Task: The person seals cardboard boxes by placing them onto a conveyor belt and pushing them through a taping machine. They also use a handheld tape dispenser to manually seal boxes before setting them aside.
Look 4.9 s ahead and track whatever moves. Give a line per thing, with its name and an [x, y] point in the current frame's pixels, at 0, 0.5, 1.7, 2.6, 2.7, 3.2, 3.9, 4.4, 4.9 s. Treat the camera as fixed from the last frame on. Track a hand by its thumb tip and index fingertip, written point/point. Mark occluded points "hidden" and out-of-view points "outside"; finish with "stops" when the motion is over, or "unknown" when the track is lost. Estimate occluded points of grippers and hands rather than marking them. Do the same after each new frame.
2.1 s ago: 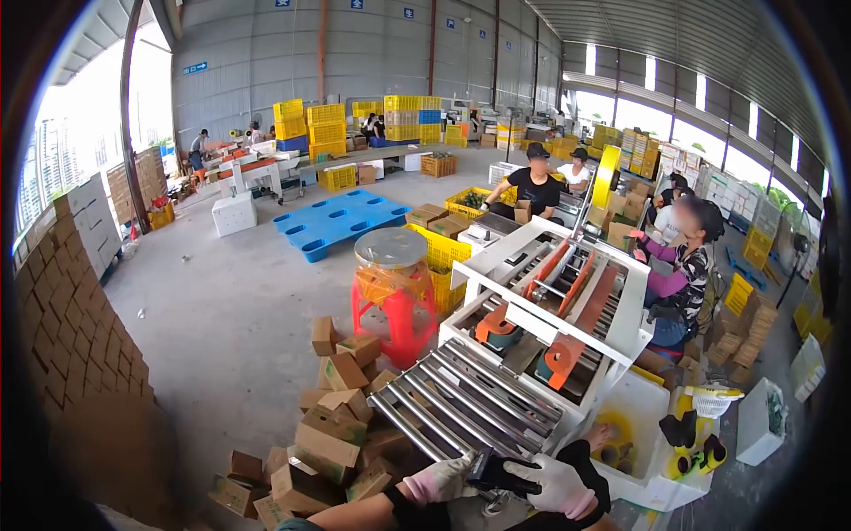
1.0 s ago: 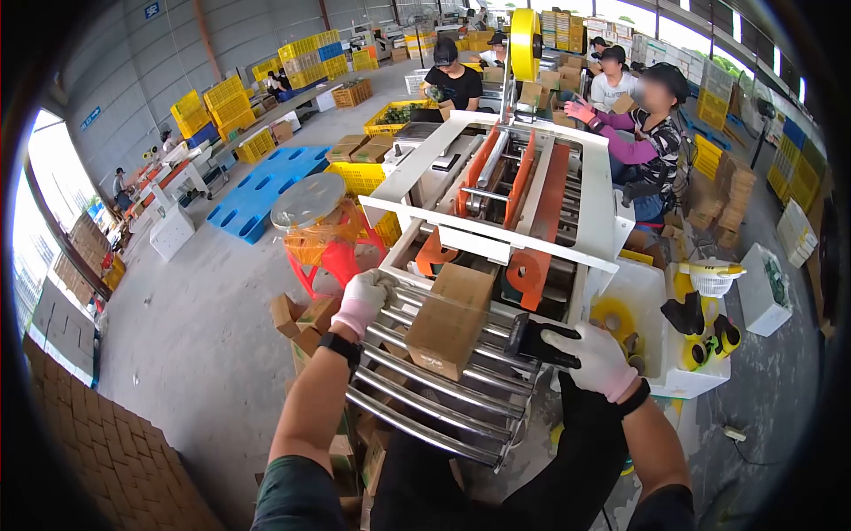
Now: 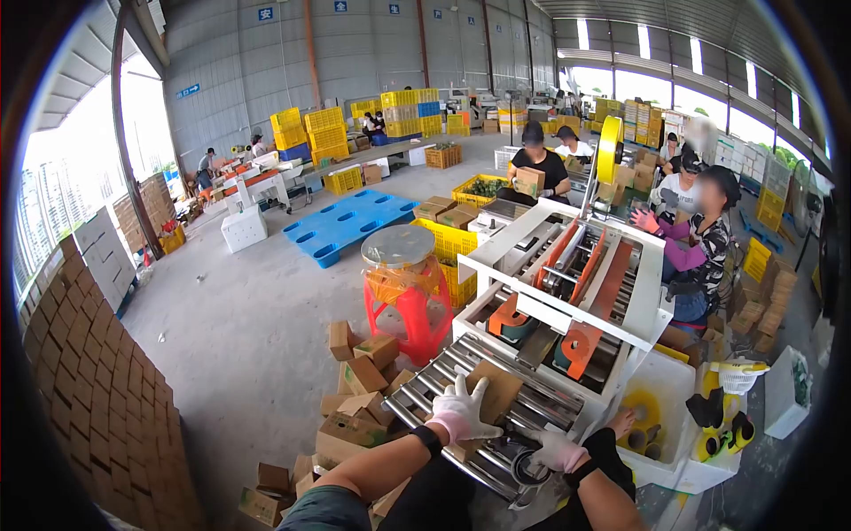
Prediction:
black handheld tape dispenser: [524, 454] [524, 464] [581, 481] [589, 444] [594, 430] [588, 380] [528, 419] [520, 450] [562, 466]
small brown cardboard box: [487, 404] [362, 421] hidden hidden hidden hidden hidden hidden hidden
small brown cardboard box: hidden hidden hidden hidden hidden [526, 346] [488, 401] [484, 406] [392, 431]
left hand: [499, 433]/[482, 379] [398, 436]/[370, 399] [437, 431]/[442, 433] [457, 394]/[467, 375] [463, 376]/[473, 357] [477, 322]/[486, 303] [461, 384]/[458, 372] [491, 400]/[463, 368] [391, 445]/[372, 396]
right hand: [531, 459]/[519, 435] [540, 481]/[526, 453] [602, 491]/[583, 475] [611, 460]/[595, 442] [614, 447]/[597, 428] [607, 400]/[593, 373] [554, 435]/[530, 416] [529, 458]/[521, 429] [583, 479]/[572, 447]

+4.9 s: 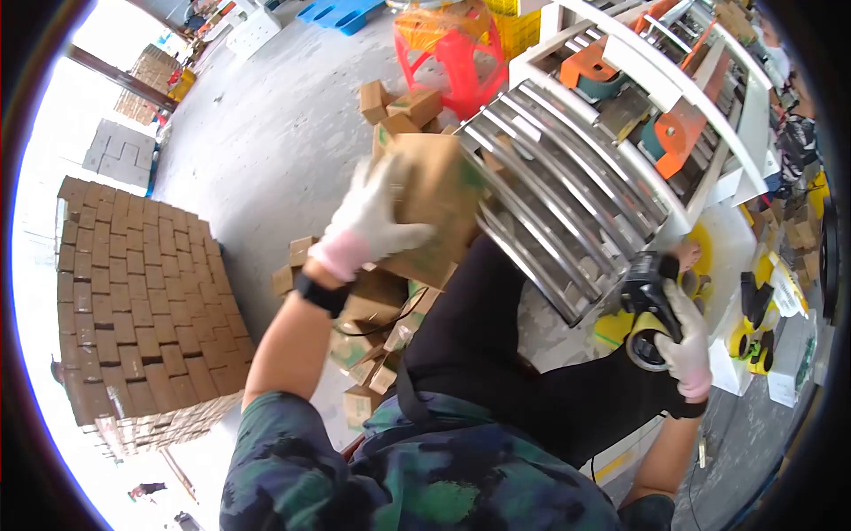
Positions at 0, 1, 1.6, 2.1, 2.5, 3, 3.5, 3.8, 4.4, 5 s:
black handheld tape dispenser: [648, 305] [635, 330] [658, 335] [662, 333] [659, 334] [645, 338] [626, 331] [669, 343] [675, 353] [678, 355]
small brown cardboard box: [428, 206] [370, 295] [370, 295] [370, 295] [370, 295] [370, 295] [370, 295] hidden hidden hidden
left hand: [422, 233]/[393, 156] [381, 411]/[379, 408] [239, 311]/[253, 307] unknown
right hand: [665, 337]/[666, 282] [644, 353]/[654, 304] [664, 356]/[678, 317] [666, 354]/[678, 323] [665, 363]/[681, 312] [651, 371]/[663, 330] [650, 364]/[639, 324] [684, 376]/[678, 338] [686, 382]/[683, 350] [685, 382]/[683, 351]

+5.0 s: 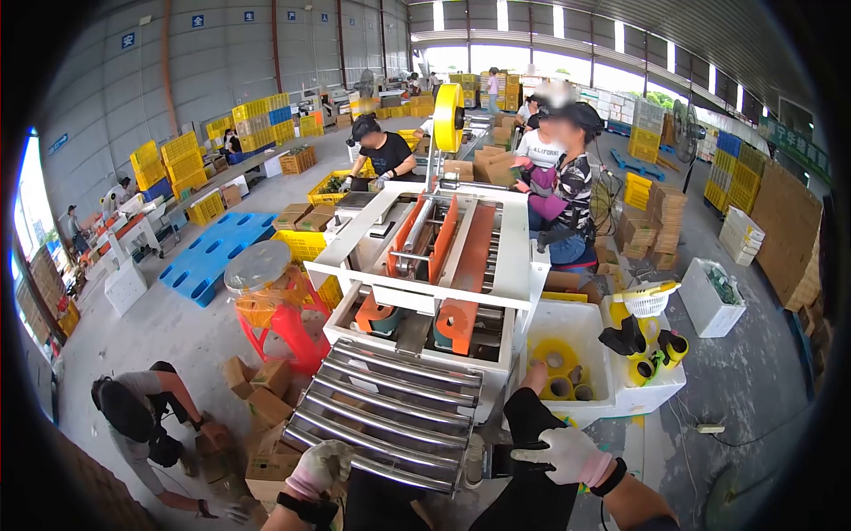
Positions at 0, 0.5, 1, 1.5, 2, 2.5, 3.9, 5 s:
black handheld tape dispenser: [516, 459] [514, 455] [506, 417] [477, 344] [425, 393] [432, 430] [465, 391] [423, 445]
small brown cardboard box: hidden hidden [390, 326] [390, 326] [371, 391] [354, 410] [251, 409] hidden
small brown cardboard box: hidden hidden hidden hidden hidden hidden [389, 350] [368, 418]
left hand: [337, 444]/[346, 450] [340, 436]/[346, 443] [332, 389]/[338, 395] [333, 308]/[337, 308] [367, 397]/[366, 391] [381, 426]/[334, 388] [328, 369]/[332, 367] [384, 419]/[339, 378]
right hand: [546, 465]/[511, 457] [546, 458]/[513, 452] [540, 427]/[510, 415] [508, 357]/[477, 340] [456, 398]/[424, 388] [448, 435]/[421, 413] [499, 403]/[470, 385] [440, 447]/[403, 428]

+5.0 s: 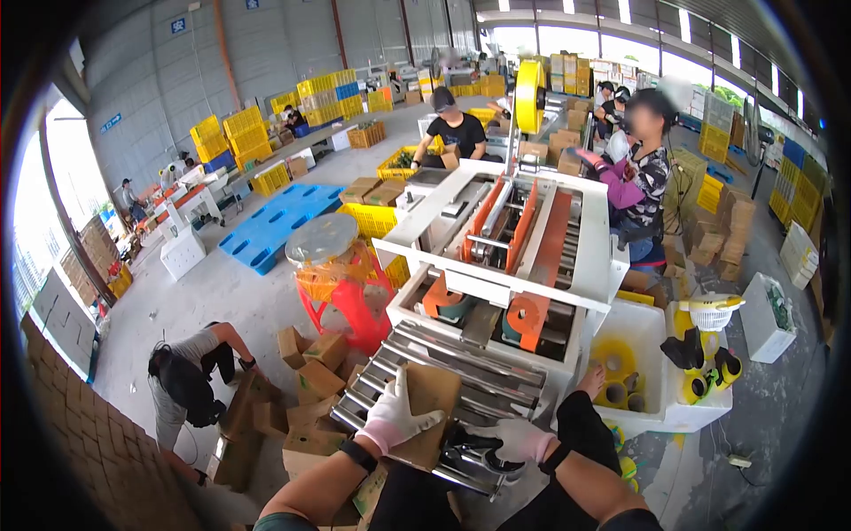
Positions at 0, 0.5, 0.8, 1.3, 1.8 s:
black handheld tape dispenser: [476, 447] [496, 442] [486, 439] [470, 463] [480, 455]
small brown cardboard box: [424, 414] [413, 424] [287, 469] hidden hidden
left hand: [441, 417]/[399, 368] [422, 440]/[396, 385] [305, 468]/[268, 439] [450, 467]/[457, 455] [399, 437]/[405, 438]
right hand: [493, 451]/[458, 428] [519, 453]/[495, 424] [509, 449]/[487, 423] [496, 467]/[468, 457] [512, 460]/[479, 451]

